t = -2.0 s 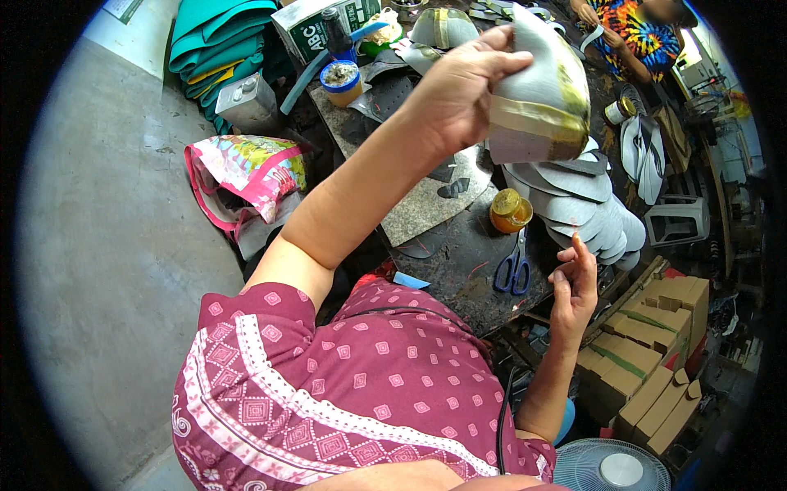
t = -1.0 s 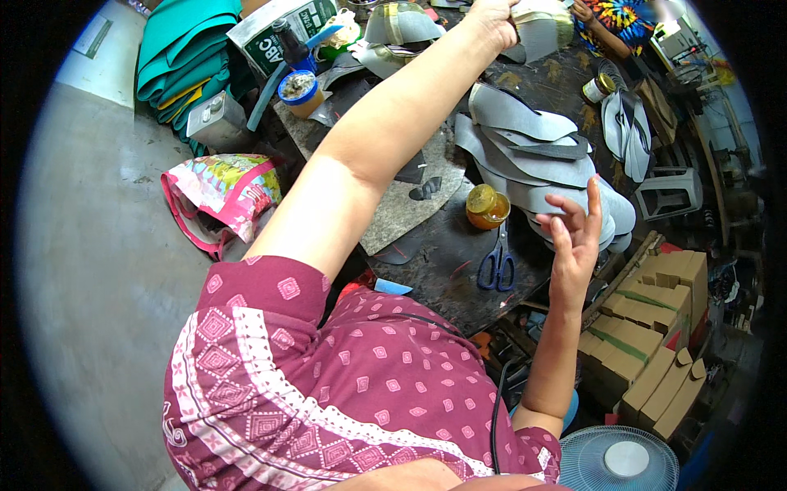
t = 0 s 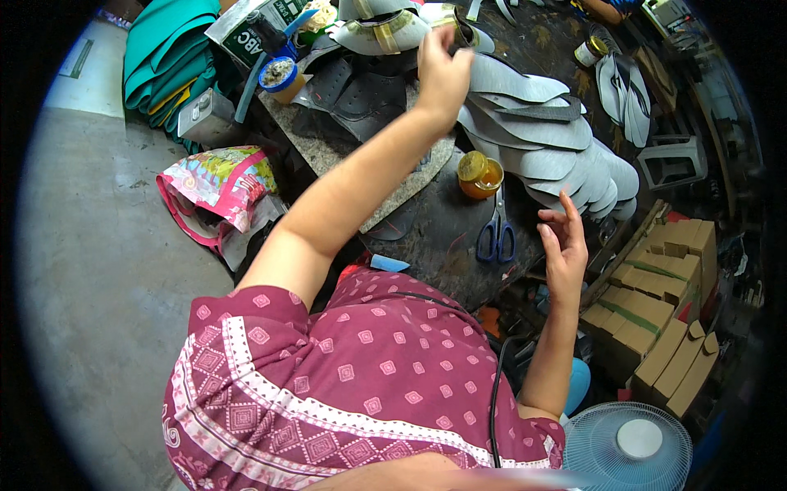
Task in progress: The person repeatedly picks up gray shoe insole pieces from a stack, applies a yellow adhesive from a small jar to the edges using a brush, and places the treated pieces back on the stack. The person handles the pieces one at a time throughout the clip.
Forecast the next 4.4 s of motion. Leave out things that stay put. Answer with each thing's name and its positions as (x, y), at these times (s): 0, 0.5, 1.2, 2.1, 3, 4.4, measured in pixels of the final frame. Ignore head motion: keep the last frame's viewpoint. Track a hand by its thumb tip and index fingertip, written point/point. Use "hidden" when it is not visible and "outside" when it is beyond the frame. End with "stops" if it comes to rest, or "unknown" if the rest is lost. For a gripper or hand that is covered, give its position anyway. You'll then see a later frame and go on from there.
gray curved shoe piece with taped seam: (509, 81) (512, 80) (512, 98) (507, 117) (497, 136) (492, 115)
stack of gray shoe pieces: (544, 139) (544, 139) (547, 145) (543, 149) (546, 161) (555, 153)
dark narrow strip of material: (537, 113) (537, 113) (570, 262) hidden hidden hidden
left hand: (471, 45)/(452, 25) (495, 89)/(449, 55) (484, 74)/(461, 72) (473, 101)/(469, 74) (463, 107)/(459, 108) (464, 84)/(467, 85)
right hand: (543, 226)/(564, 191) (568, 151)/(615, 126) (605, 234)/(639, 197) (579, 161)/(612, 147) (513, 207)/(518, 176) (512, 199)/(518, 180)

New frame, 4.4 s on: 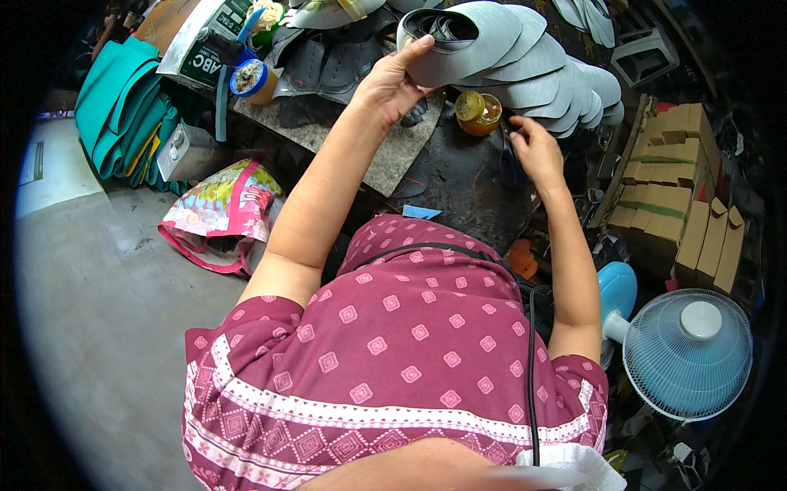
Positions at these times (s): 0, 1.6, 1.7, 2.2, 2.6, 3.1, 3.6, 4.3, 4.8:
gray curved shoe piece with taped seam: (460, 52) (474, 145) (477, 150) (481, 165) (476, 169) (480, 175) (476, 172) (481, 171) (482, 170)
stack of gray shoe pieces: (531, 71) (526, 89) stops
left hand: (426, 37)/(429, 41) (461, 70)/(494, 93) (481, 89)/(500, 109) (489, 116)/(505, 130) (489, 121)/(503, 133) (494, 128)/(508, 143) (488, 125)/(504, 137) (493, 125)/(505, 136) (496, 131)/(504, 142)
right hand: (511, 136)/(510, 118) (554, 157)/(552, 138) (561, 157)/(561, 138) (546, 188)/(533, 136) (558, 198)/(530, 142) (548, 204)/(520, 150) (531, 201)/(524, 150) (578, 203)/(520, 156) (528, 200)/(536, 154)

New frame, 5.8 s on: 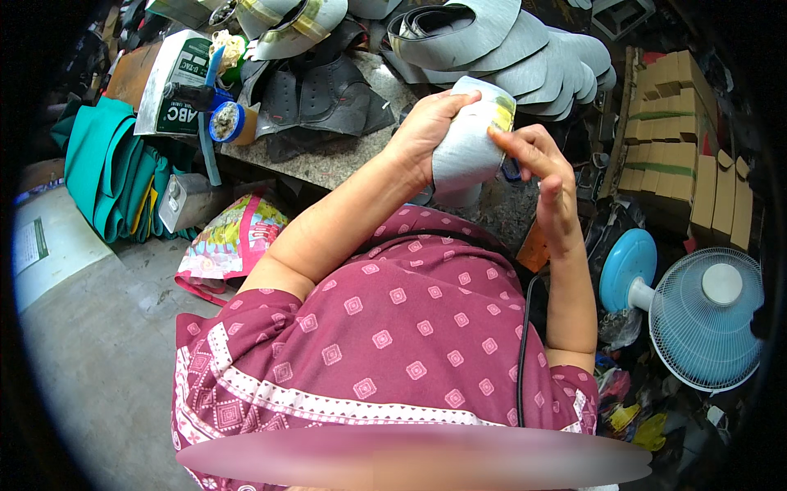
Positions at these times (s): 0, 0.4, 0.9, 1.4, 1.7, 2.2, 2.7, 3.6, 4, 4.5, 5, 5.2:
gray curved shoe piece with taped seam: (473, 139) (466, 136) (391, 128) (473, 135) (479, 116) (476, 112) (483, 129) (478, 137) (470, 138) (479, 136) (476, 144) (473, 147)
left hand: (475, 90)/(490, 98) (463, 90)/(483, 96) (332, 73)/(402, 75) (458, 136)/(482, 119) (461, 87)/(487, 91) (466, 74)/(483, 72) (477, 76)/(491, 76) (476, 78)/(492, 78) (474, 70)/(491, 70) (489, 83)/(505, 87) (485, 84)/(501, 89) (485, 88)/(500, 92)
right hand: (561, 186)/(493, 136) (545, 171)/(489, 123) (494, 111)/(479, 103) (516, 128)/(505, 122) (564, 112)/(556, 83) (582, 157)/(540, 85) (557, 163)/(505, 102) (511, 189)/(503, 128) (514, 205)/(505, 131) (591, 187)/(535, 103) (555, 192)/(492, 126) (526, 232)/(492, 150)

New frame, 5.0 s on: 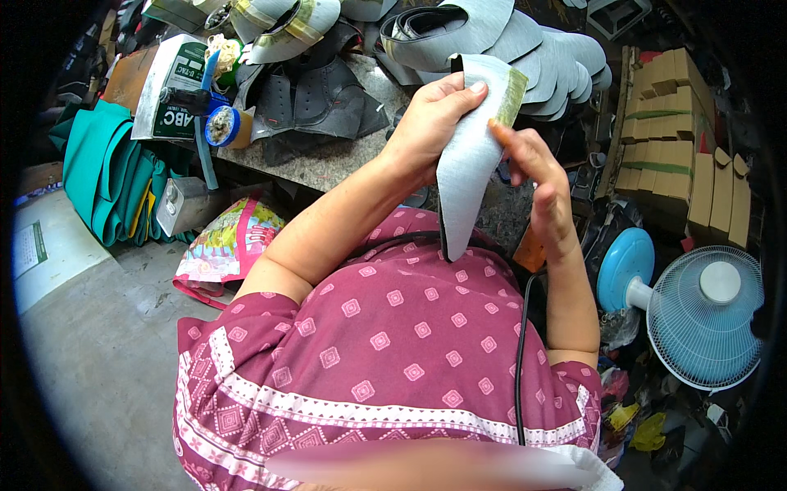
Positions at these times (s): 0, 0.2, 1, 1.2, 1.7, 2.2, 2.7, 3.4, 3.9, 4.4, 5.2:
gray curved shoe piece with taped seam: (473, 145) (471, 148) (463, 148) (464, 148) (407, 122) (448, 111) (499, 163) (511, 183) (493, 168) (496, 183) (512, 142)
left hand: (483, 85)/(499, 89) (482, 88)/(498, 92) (474, 91)/(489, 93) (475, 92)/(494, 94) (391, 135)/(409, 63) (435, 107)/(447, 100) (496, 93)/(516, 96) (493, 97)/(509, 106) (496, 114)/(507, 110) (504, 117)/(517, 118) (446, 69)/(506, 96)
right hand: (553, 194)/(489, 126) (524, 234)/(490, 151) (526, 229)/(479, 165) (541, 162)/(500, 94) (493, 115)/(478, 105) (511, 133)/(490, 121) (565, 216)/(523, 134) (532, 189)/(532, 156) (544, 204)/(539, 145) (549, 209)/(516, 146) (535, 175)/(535, 143)

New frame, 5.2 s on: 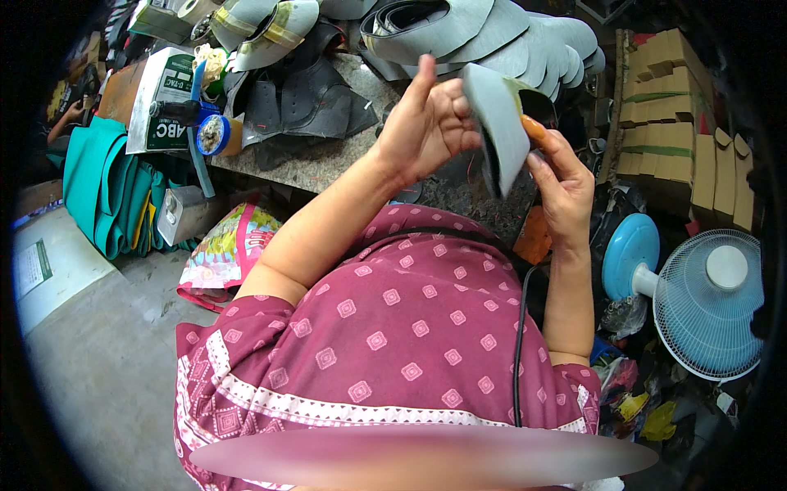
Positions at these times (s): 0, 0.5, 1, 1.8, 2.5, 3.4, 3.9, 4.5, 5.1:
gray curved shoe piece with taped seam: (499, 126) (475, 121) (473, 129) (468, 127) (465, 127) (460, 124) (478, 113) (370, 98) (403, 104)
left hand: (424, 58)/(490, 80) (448, 91)/(470, 91) (444, 81)/(470, 83) (446, 76)/(472, 80) (447, 75)/(471, 80) (440, 71)/(464, 76) (454, 90)/(482, 97) (337, 63)/(364, 54) (377, 72)/(397, 64)
right hand: (526, 160)/(524, 127) (497, 142)/(513, 105) (520, 159)/(520, 114) (525, 189)/(516, 135) (497, 210)/(491, 148) (539, 192)/(508, 135) (503, 164)/(500, 126) (487, 105)/(465, 93) (505, 122)/(481, 111)

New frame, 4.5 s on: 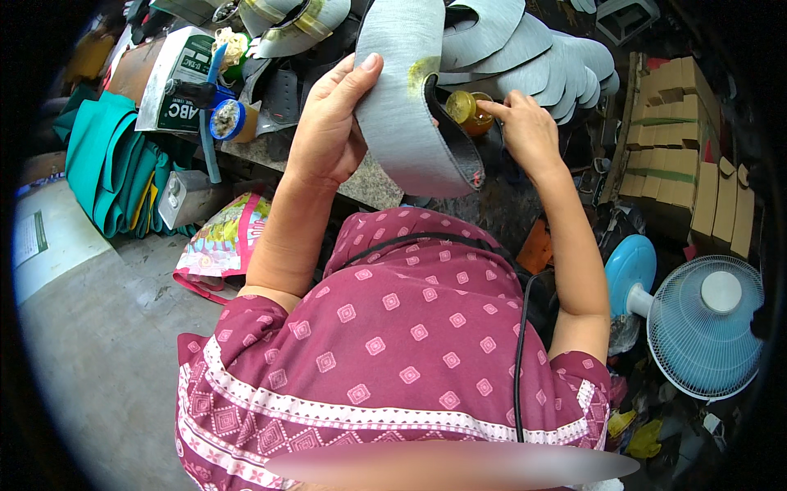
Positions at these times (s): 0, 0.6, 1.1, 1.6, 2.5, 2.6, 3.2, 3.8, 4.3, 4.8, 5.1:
gray curved shoe piece with taped seam: (400, 98) (430, 108) (463, 120) (467, 120) (455, 128) (455, 123) (451, 125) (426, 111) (444, 108) (455, 109) (475, 120)
left hand: (372, 59)/(398, 54) (409, 74)/(428, 68) (446, 78)/(465, 74) (457, 75)/(475, 75) (449, 72)/(467, 73) (450, 72)/(468, 73) (444, 68)/(461, 68) (397, 62)/(413, 61) (428, 75)/(443, 64) (444, 59)/(467, 58) (464, 65)/(485, 65)
right hand: (504, 116)/(484, 104) (521, 135)/(498, 123) (504, 140)/(492, 83) (520, 160)/(507, 78) (548, 204)/(485, 139) (560, 190)/(493, 129) (558, 190)/(492, 113) (499, 113)/(482, 103) (523, 127)/(503, 115) (561, 171)/(504, 90) (574, 180)/(487, 104)

